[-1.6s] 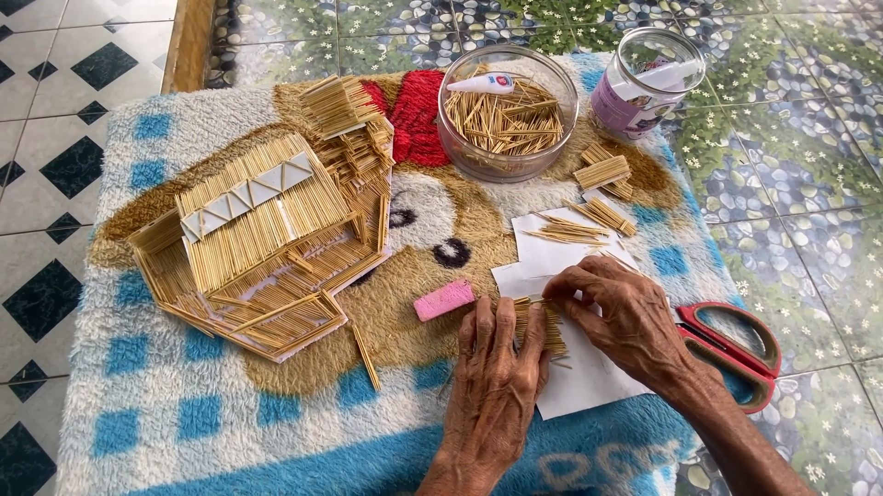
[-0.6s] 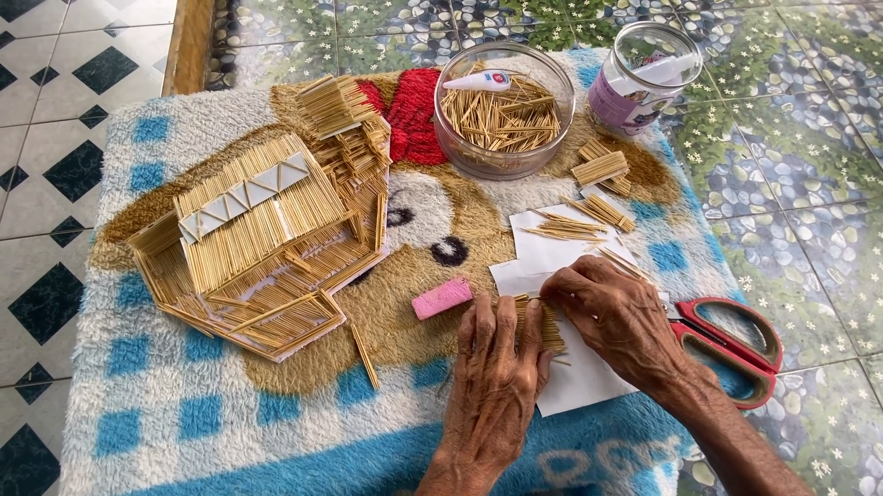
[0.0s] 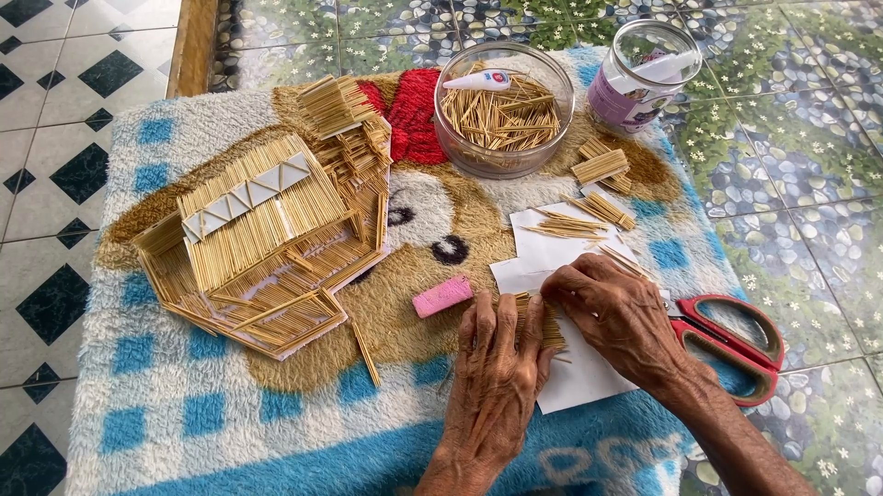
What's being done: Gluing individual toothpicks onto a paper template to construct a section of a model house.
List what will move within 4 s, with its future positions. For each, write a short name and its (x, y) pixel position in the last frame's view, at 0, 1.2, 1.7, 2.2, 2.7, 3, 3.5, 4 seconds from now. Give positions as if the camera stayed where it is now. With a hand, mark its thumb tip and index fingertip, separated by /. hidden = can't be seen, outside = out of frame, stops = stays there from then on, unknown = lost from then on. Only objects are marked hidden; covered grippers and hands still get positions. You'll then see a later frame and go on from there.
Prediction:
short toothpick piece: hidden hidden hidden hidden (590, 316) (590, 316) (582, 318) (557, 283)
right hand: (557, 291)/(548, 292) (553, 298)/(521, 261) (552, 308)/(516, 267) (556, 295)/(526, 257) (638, 306)/(631, 299) (628, 311)/(620, 299) (595, 322)/(584, 315) (567, 282)/(550, 277)

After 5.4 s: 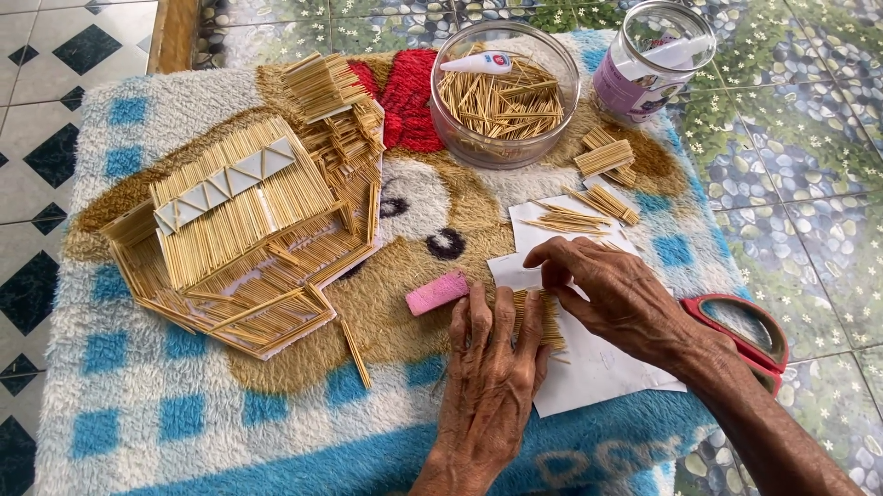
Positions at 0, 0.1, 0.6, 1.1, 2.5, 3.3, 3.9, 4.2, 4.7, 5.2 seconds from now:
short toothpick piece: (619, 294) (619, 294) (619, 294) (619, 294) (619, 294) (578, 277) (545, 281) (544, 284) hidden hidden
right hand: (561, 286)/(531, 267) (562, 288)/(530, 266) (561, 289)/(531, 262) (559, 289)/(529, 267) (643, 296)/(637, 294) (587, 280)/(582, 280) (563, 277)/(548, 260) (560, 276)/(542, 264) (603, 262)/(591, 259) (651, 301)/(644, 298)

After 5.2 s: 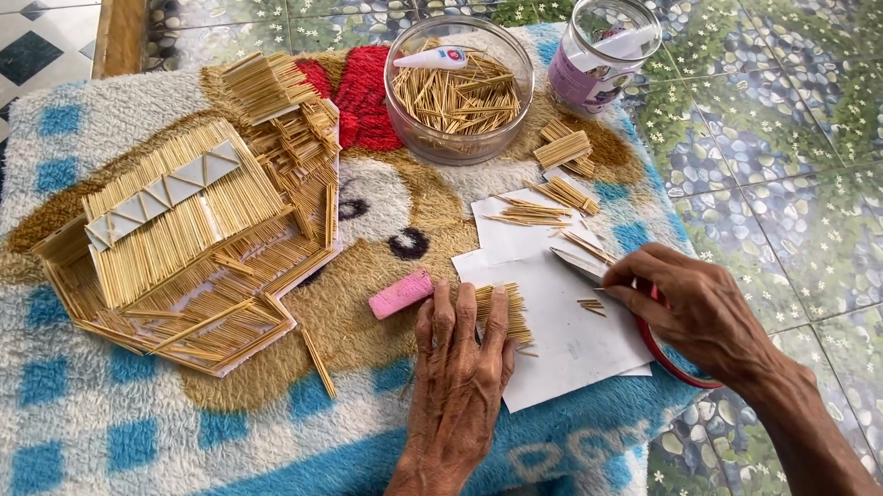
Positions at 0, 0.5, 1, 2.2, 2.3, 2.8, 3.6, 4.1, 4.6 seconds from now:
short toothpick piece: hidden (512, 282) (503, 286) (501, 286) (503, 285) (581, 287) hidden hidden hidden
right hand: (611, 292)/(605, 288) (524, 281)/(521, 281) (513, 281)/(510, 284) (521, 281)/(510, 288) (519, 274)/(508, 283) (592, 297)/(584, 292) (596, 303)/(592, 292) (595, 298)/(586, 292) (573, 305)/(572, 301)

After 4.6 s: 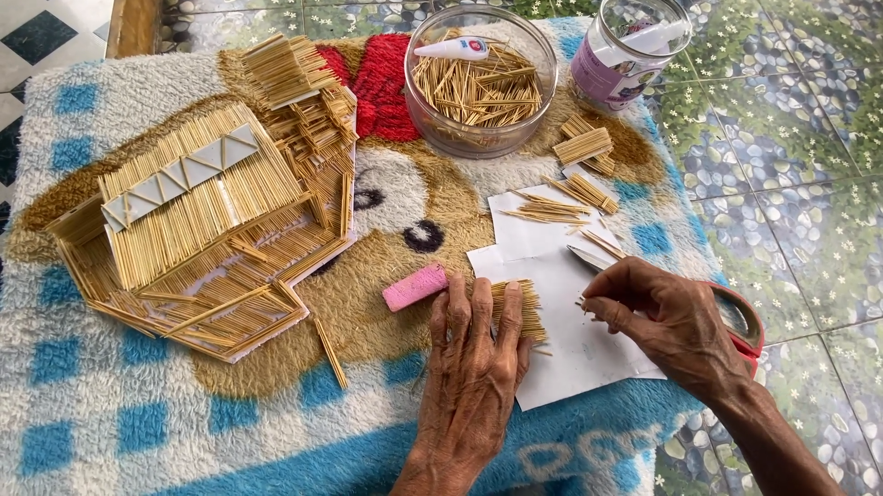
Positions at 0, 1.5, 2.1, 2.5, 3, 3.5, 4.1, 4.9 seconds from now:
short toothpick piece: (581, 302) (531, 271) (511, 281) (510, 282) (506, 281) hidden hidden hidden
right hand: (588, 307)/(587, 303) (544, 276)/(530, 269) (524, 271)/(510, 266) (529, 273)/(512, 265) (535, 274)/(504, 264) (532, 277)/(499, 258) (531, 275)/(497, 257) (558, 286)/(534, 264)

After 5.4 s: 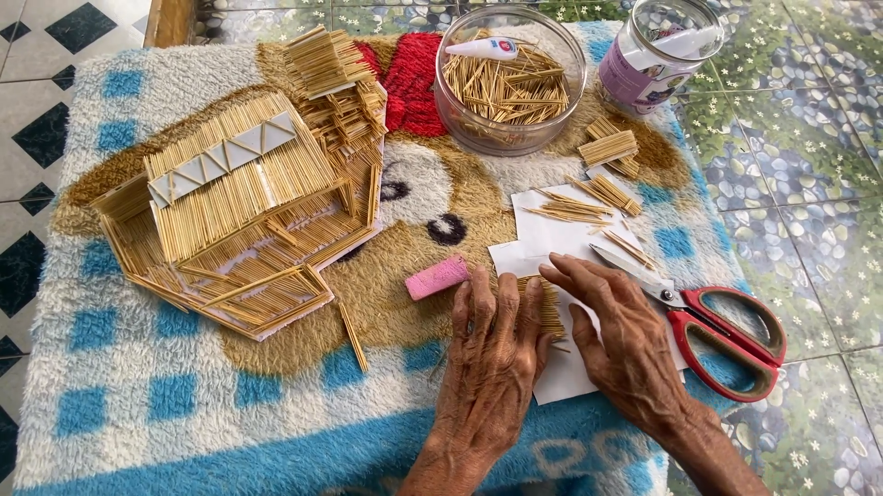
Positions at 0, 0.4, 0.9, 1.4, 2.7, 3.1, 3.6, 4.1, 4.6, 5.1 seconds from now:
left hand: (548, 332)/(534, 277) (549, 335)/(536, 278) (555, 331)/(536, 280) (524, 325)/(523, 284) (524, 351)/(513, 301) (541, 356)/(527, 302) (550, 357)/(533, 302) (552, 360)/(534, 313) (543, 353)/(534, 309) (531, 362)/(538, 317)
right hand: (569, 307)/(554, 263) (575, 317)/(565, 262) (577, 315)/(567, 263) (584, 326)/(572, 265) (591, 337)/(574, 274) (592, 338)/(572, 275) (591, 337)/(568, 279) (589, 335)/(566, 280) (599, 341)/(571, 272) (591, 342)/(558, 294)

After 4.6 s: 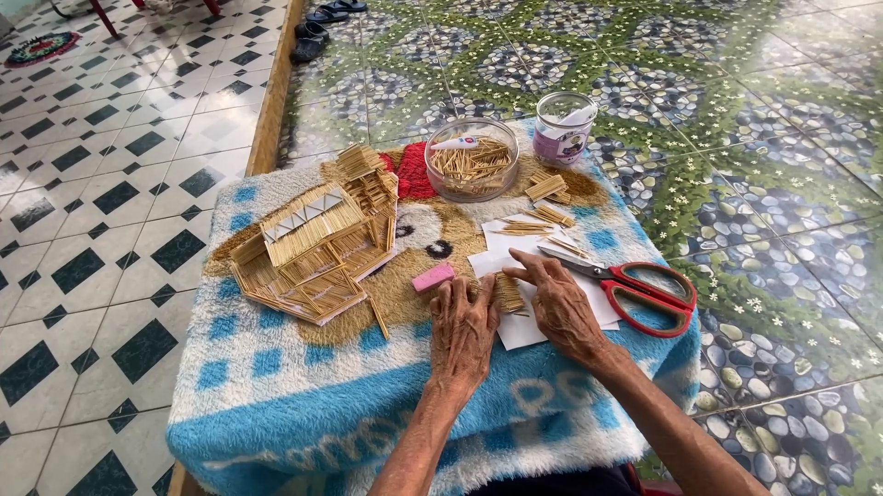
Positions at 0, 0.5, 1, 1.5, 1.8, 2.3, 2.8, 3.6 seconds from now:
left hand: (497, 299)/(489, 275) (490, 306)/(489, 276) (485, 308)/(485, 269) (491, 289)/(487, 285) (484, 290)/(486, 281) (482, 294)/(487, 281) (474, 294)/(484, 273) (464, 295)/(487, 269)
right hand: (542, 297)/(509, 249) (533, 296)/(500, 261) (526, 297)/(496, 267) (534, 300)/(508, 248) (537, 302)/(507, 249) (532, 300)/(500, 256) stops

